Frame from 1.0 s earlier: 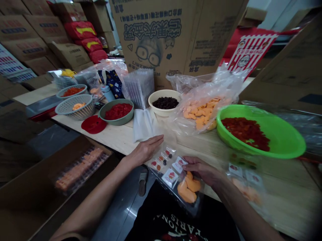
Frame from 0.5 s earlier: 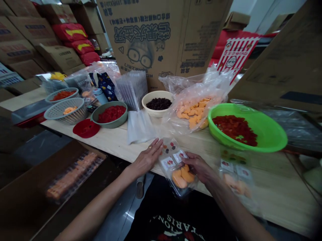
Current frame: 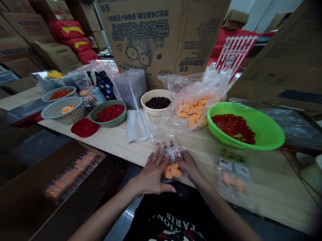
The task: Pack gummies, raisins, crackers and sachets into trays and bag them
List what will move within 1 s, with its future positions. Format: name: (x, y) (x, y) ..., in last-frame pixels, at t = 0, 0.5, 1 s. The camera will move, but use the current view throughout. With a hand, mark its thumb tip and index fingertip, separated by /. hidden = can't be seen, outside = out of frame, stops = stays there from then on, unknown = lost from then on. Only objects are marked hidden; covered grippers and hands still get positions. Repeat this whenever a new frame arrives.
filled clear snack tray: (170, 159) (164, 155) (161, 155)
left hand: (169, 184)/(170, 155) (170, 178)/(166, 162) (166, 171)/(157, 157)
right hand: (176, 155)/(178, 156) (164, 151)/(162, 147) (158, 153)/(157, 152)

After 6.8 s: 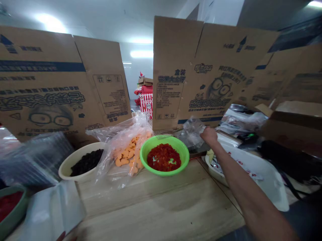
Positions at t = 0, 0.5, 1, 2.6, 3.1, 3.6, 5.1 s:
clear plastic compartment tray: hidden (129, 191) hidden hidden hidden hidden outside
clear plastic compartment tray: hidden hidden hidden hidden hidden (138, 228) (148, 217)
clear plastic compartment tray: hidden (151, 196) (195, 134) (131, 231) (129, 236) hidden (175, 212)

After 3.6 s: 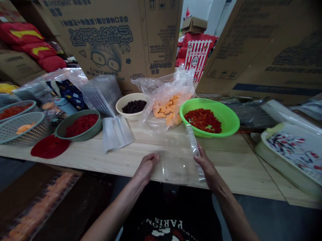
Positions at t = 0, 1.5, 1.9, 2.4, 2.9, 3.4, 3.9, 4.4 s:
clear plastic compartment tray: hidden (132, 160) (155, 158) stops
clear plastic compartment tray: (174, 159) (184, 164) stops
handful of dark raisins: hidden hidden hidden hidden hidden (126, 104) (154, 143) (151, 142)
left hand: (164, 155)/(160, 161) (130, 161)/(126, 152) (179, 183)/(172, 159) (133, 111)/(134, 109) (144, 109)/(142, 108) (132, 102)/(132, 102) (157, 139)/(159, 138) (157, 139)/(159, 137)

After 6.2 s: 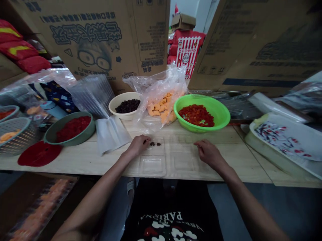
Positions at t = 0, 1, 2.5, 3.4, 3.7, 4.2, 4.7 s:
handful of dark raisins: (146, 141) (172, 132) (152, 140) (206, 140) (207, 140) (184, 138) (155, 135)
left hand: (149, 141)/(151, 141) (175, 134)/(175, 138) (154, 142)/(154, 143) (207, 140)/(210, 141) (205, 141)/(209, 143) (191, 136)/(189, 141) (163, 131)/(163, 128)
right hand: (199, 147)/(193, 144) (192, 141)/(186, 137) (164, 151)/(161, 146) (221, 147)/(213, 145) (221, 147)/(214, 139) (214, 147)/(206, 141) (212, 147)/(200, 139)

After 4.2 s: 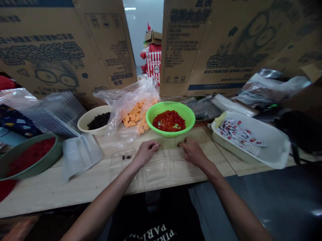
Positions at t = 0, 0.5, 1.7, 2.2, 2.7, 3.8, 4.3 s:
handful of dark raisins: (155, 146) (123, 148) hidden hidden hidden hidden hidden
left hand: (159, 144)/(159, 149) (130, 144)/(132, 140) (91, 112)/(89, 109) (101, 116)/(99, 112) (125, 175)/(129, 162) (112, 156)/(112, 154) (107, 160)/(114, 157)

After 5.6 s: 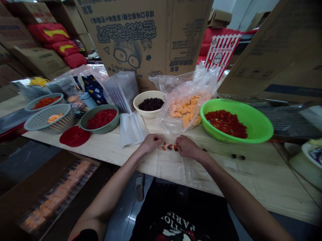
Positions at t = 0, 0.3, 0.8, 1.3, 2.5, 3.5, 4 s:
left hand: (161, 141)/(163, 142) (162, 142)/(163, 143) (161, 148)/(163, 149) (162, 144)/(164, 144) (170, 142)/(172, 143) (154, 137)/(156, 137) (183, 140)/(185, 140)
right hand: (179, 147)/(177, 146) (181, 147)/(177, 147) (180, 149)/(177, 148) (180, 142)/(180, 143) (192, 146)/(189, 145) (185, 142)/(180, 140) (211, 141)/(204, 140)

